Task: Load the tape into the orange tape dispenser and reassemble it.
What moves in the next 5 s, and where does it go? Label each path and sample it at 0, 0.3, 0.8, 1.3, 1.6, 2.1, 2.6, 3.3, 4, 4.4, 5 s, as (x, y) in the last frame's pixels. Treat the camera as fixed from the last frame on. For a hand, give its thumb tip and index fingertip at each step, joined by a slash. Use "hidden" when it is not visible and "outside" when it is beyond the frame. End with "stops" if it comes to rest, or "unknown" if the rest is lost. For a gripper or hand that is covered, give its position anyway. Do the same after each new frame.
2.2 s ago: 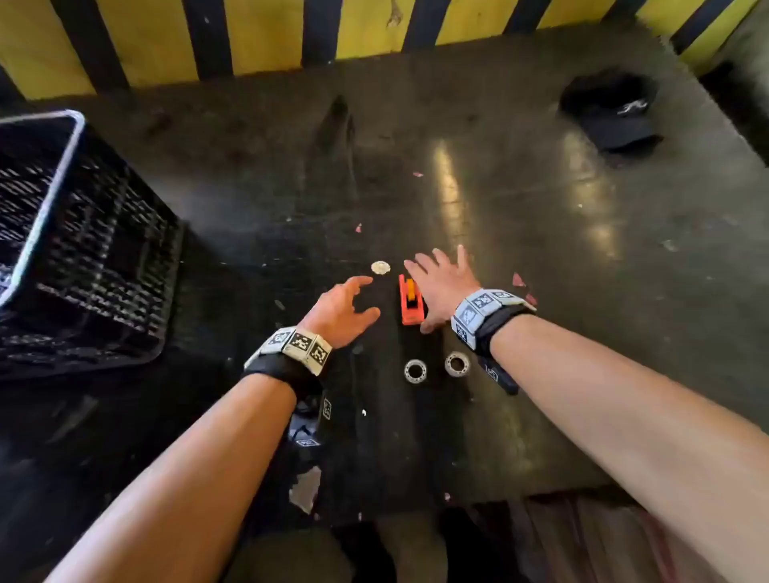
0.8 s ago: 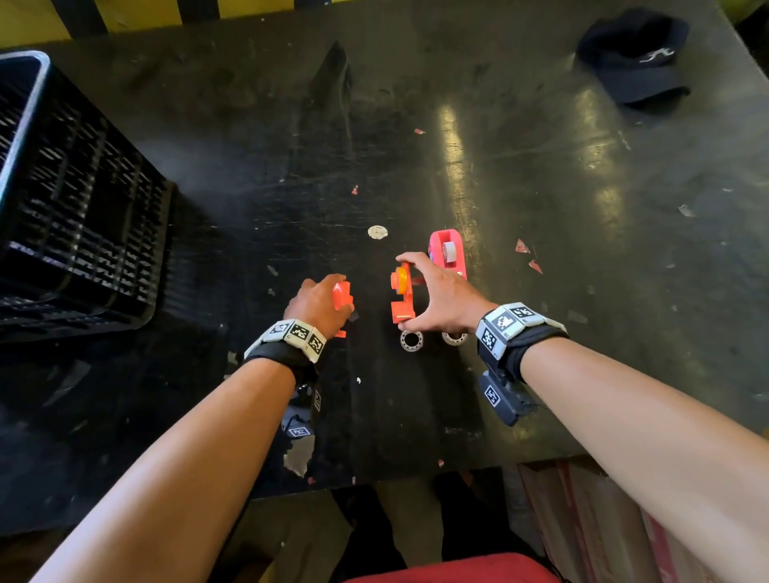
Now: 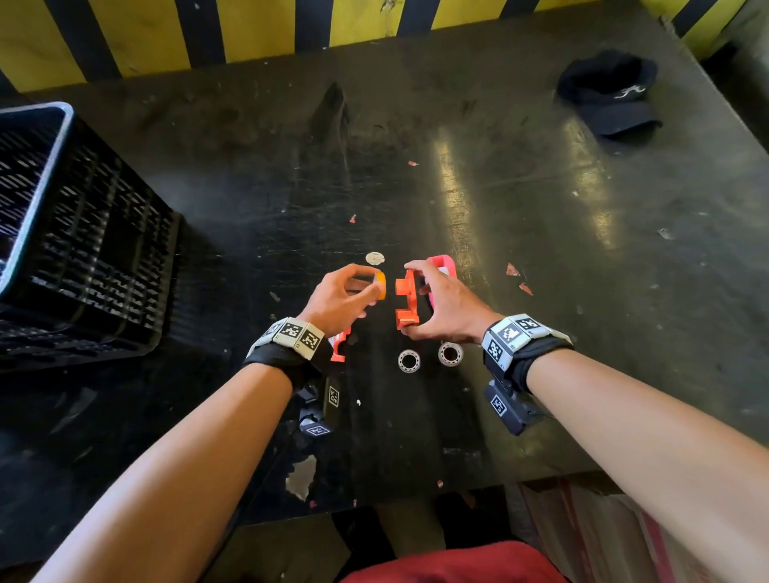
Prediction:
orange tape dispenser body: (408, 301) (414, 297) (409, 300) (410, 300) (416, 305) (419, 322) (414, 317) (410, 318) (411, 299) (412, 294) (414, 301)
orange tape dispenser side cover: (340, 343) (340, 343) (340, 343) (340, 343) (340, 343) hidden hidden (338, 332) (382, 298) (386, 297) (394, 308)
yellow tape roll: (380, 285) (368, 332) (370, 354) (371, 364) stops
white tape roll: (408, 361) (408, 361) (408, 361) (408, 361) (411, 360) (397, 298) (406, 299) (403, 300) (403, 283) (405, 275) (407, 283)
left hand: (381, 285)/(381, 277) (377, 344)/(375, 324) (378, 364)/(375, 343) (386, 370)/(378, 341) (417, 369)/(413, 340) (396, 308)/(397, 289) (404, 307)/(405, 291) (346, 341)/(330, 307) (383, 290)/(386, 261) (386, 285)/(388, 259) (393, 294)/(397, 266)
right hand: (402, 334)/(406, 270) (409, 329)/(412, 267) (406, 332)/(406, 269) (407, 331)/(408, 268) (413, 338)/(415, 272) (415, 352)/(416, 284) (404, 349)/(407, 278) (404, 344)/(404, 290) (405, 333)/(402, 272) (406, 327)/(407, 263) (409, 334)/(408, 270)

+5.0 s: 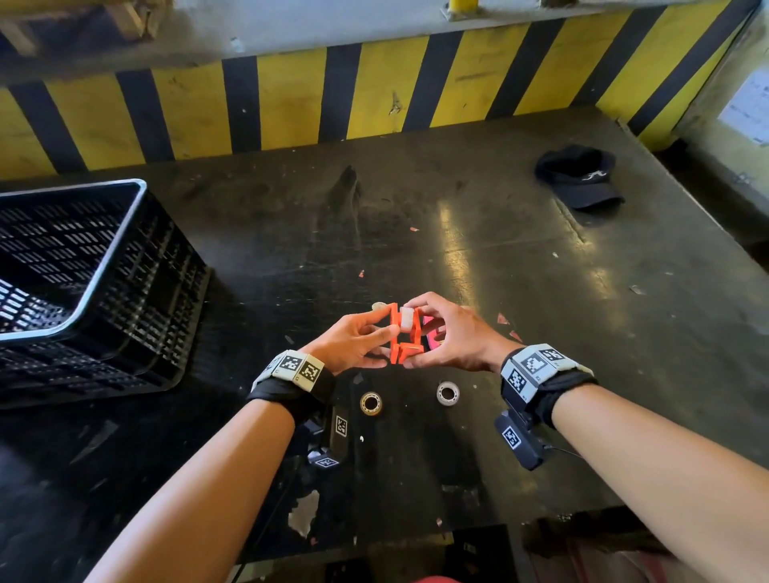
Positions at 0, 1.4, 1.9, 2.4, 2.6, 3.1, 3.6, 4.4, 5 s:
orange tape dispenser body: (412, 337) (411, 342) (412, 353) (412, 357) (411, 359) (411, 355) (410, 366) (414, 366) (412, 371)
orange tape dispenser side cover: (394, 333) (399, 341) (399, 353) (398, 357) (398, 359) (398, 357) (397, 367) (401, 368) (399, 374)
white tape roll: (406, 320) (406, 326) (405, 337) (404, 341) (402, 341) (404, 338) (403, 353) stops
left hand: (395, 329)/(398, 307) (402, 321)/(403, 302) (402, 327)/(400, 318) (400, 324)/(399, 323) (400, 326)/(399, 324) (406, 343)/(408, 324) (403, 342)/(400, 338) (411, 341)/(406, 332) (407, 354)/(400, 340)
right hand: (408, 365)/(407, 310) (408, 372)/(412, 307) (405, 386)/(410, 314) (406, 389)/(408, 319) (405, 391)/(407, 321) (403, 388)/(409, 319) (407, 399)/(406, 329) (412, 397)/(409, 330) (409, 401)/(405, 337)

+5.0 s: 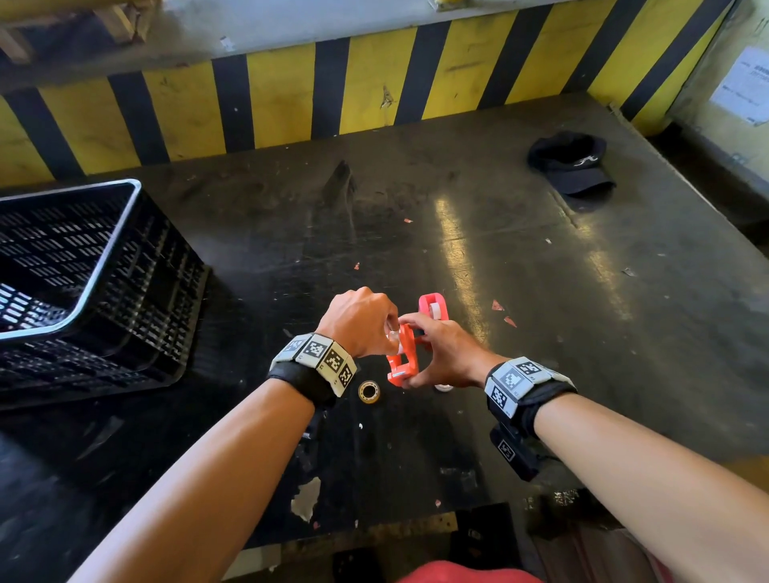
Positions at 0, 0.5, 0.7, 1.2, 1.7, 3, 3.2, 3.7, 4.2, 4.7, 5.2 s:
white tape roll: (396, 343) (397, 343) (397, 342) (398, 349) (397, 352) (393, 356) (395, 356) (399, 360) (404, 355) (403, 349) (404, 343)
left hand: (401, 340)/(394, 327) (405, 342)/(394, 330) (404, 341)/(395, 326) (396, 341)/(393, 335) (398, 351)/(394, 338) (394, 366)/(390, 346) (394, 366)/(390, 345) (399, 361)/(396, 347) (398, 347)/(398, 344) (401, 336)/(395, 332) (402, 336)/(394, 333)
right hand: (404, 385)/(399, 324) (402, 388)/(399, 326) (401, 387)/(399, 326) (401, 390)/(397, 327) (403, 393)/(398, 326) (396, 398)/(393, 330) (398, 398)/(395, 330) (399, 403)/(395, 335) (408, 398)/(408, 329) (402, 394)/(407, 324) (400, 390)/(408, 320)

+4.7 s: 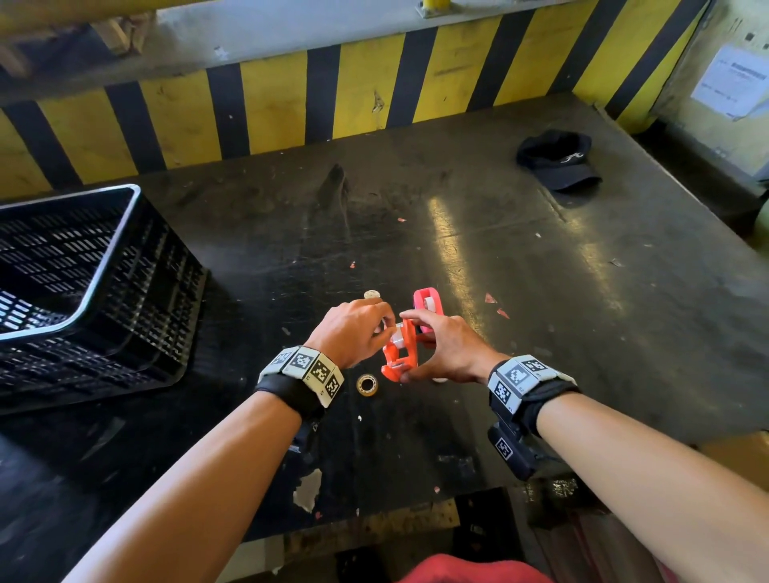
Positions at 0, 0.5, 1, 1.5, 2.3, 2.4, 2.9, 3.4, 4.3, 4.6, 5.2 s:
orange tape dispenser body: (404, 352) (403, 346) (397, 345) (398, 334) (401, 328) (401, 330) (404, 329) (400, 333) (397, 341) stops
orange tape dispenser side cover: (389, 353) (390, 349) (384, 350) (387, 345) (386, 332) (385, 332) (388, 324) (388, 334) (385, 341) stops
white tape roll: (398, 338) (399, 332) (394, 333) (394, 328) (394, 319) (395, 320) (396, 320) (397, 319) (393, 324) (394, 327) (396, 332)
left hand: (395, 326)/(390, 323) (396, 325)/(389, 323) (391, 329)/(393, 327) (393, 319)/(402, 314) (389, 311)/(399, 300) (391, 311)/(399, 300) (400, 327)/(405, 312) (383, 313)/(380, 304) (384, 314)/(394, 338) (383, 320)/(396, 341) (386, 326)/(396, 346)
right hand: (398, 381)/(402, 315) (396, 377)/(403, 311) (390, 373)/(396, 312) (390, 360)/(396, 304) (388, 357)/(394, 303) (387, 357)/(395, 304) (390, 356)/(395, 302) (392, 363)/(396, 309) (385, 369)/(392, 321) (388, 370)/(393, 325) (390, 370)/(392, 329)

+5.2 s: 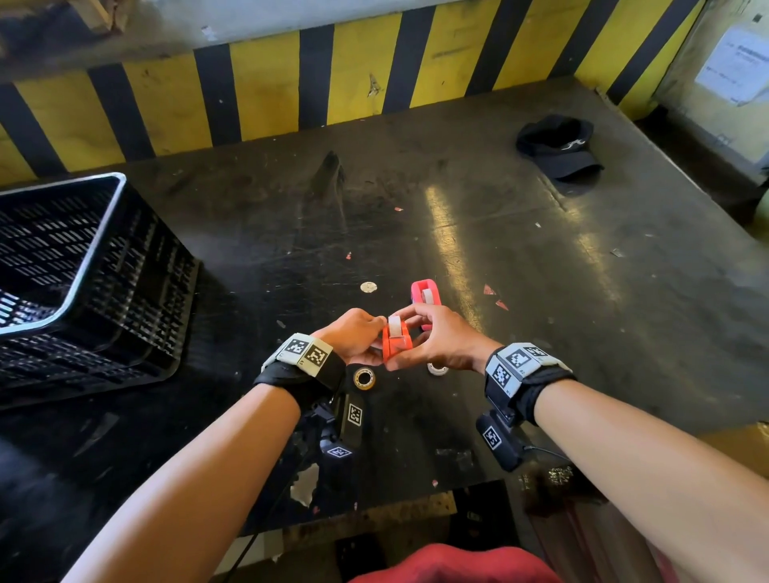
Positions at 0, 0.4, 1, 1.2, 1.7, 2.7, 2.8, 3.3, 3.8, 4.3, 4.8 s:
orange tape dispenser body: (399, 339) (399, 343) (410, 335) (409, 337) (410, 331) (411, 337) (409, 341) (412, 350) (410, 349) (410, 347) (411, 336)
orange tape dispenser side cover: (386, 339) (387, 343) (397, 332) (397, 336) (395, 328) (394, 343) (392, 347) (396, 357) (394, 357) (392, 359) (394, 341)
left hand: (384, 319)/(394, 340) (383, 325)/(391, 343) (383, 324)/(386, 309) (398, 348)/(394, 315) (394, 337)/(391, 324) (406, 339)/(397, 317) (399, 346)/(398, 317) (403, 356)/(402, 325) (403, 353)/(401, 325) (407, 343)/(401, 318) (396, 348)/(392, 314)
right hand: (387, 366)/(389, 323) (388, 371)/(392, 329) (397, 371)/(404, 309) (398, 372)/(404, 311) (396, 369)/(403, 304) (394, 373)/(407, 313) (394, 377)/(406, 318) (397, 385)/(403, 324) (397, 384)/(405, 326) (395, 382)/(406, 324) (393, 371)/(403, 313)

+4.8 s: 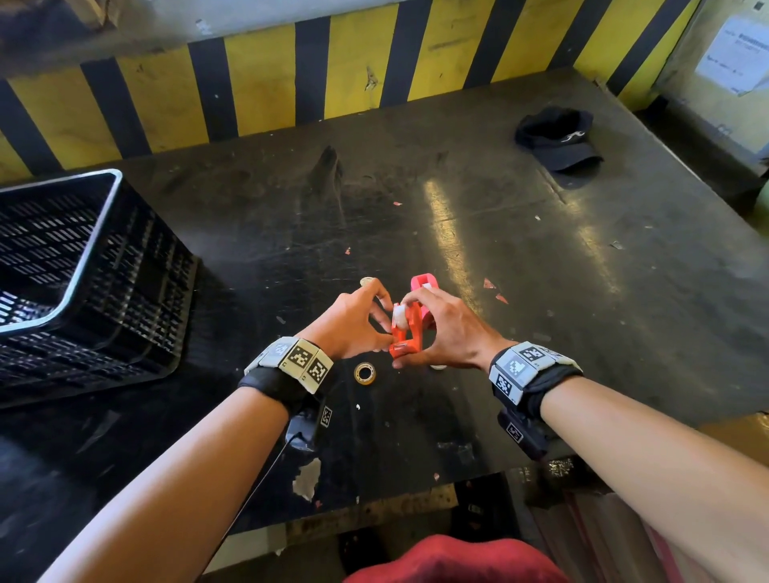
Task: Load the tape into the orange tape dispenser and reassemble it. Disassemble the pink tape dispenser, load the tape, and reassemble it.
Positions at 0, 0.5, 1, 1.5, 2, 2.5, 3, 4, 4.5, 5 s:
orange tape dispenser body: (411, 331) (404, 328) (410, 326) (408, 328) (412, 334) (407, 327) (392, 322) (391, 302) stops
orange tape dispenser side cover: (394, 335) (389, 332) (392, 339) (394, 341) (396, 343) (395, 325) (379, 321) (382, 294) stops
white tape roll: (399, 316) (393, 314) (403, 312) (399, 318) (403, 319) (402, 310) (386, 309) (388, 294) hidden hidden
white plastic tape spool: (428, 290) (428, 290) (428, 290) (428, 290) (428, 290) (428, 290) (428, 290) (425, 286) (408, 286) (387, 280)
left hand: (396, 343)/(392, 309) (399, 321)/(392, 306) (397, 327)/(397, 322) (392, 349)/(397, 346) (389, 348)/(407, 353) (402, 339)/(392, 283) (389, 351)/(388, 297) (401, 316)/(387, 267) (415, 302)/(406, 284) (390, 300)/(388, 278)
right hand: (393, 366)/(403, 308) (390, 363)/(399, 306) (391, 356)/(404, 298) (387, 356)/(401, 303) (406, 369)/(408, 300) (401, 364)/(404, 292) (415, 363)/(403, 289) (431, 329)/(424, 273) (418, 332)/(410, 270) (427, 328)/(418, 274)

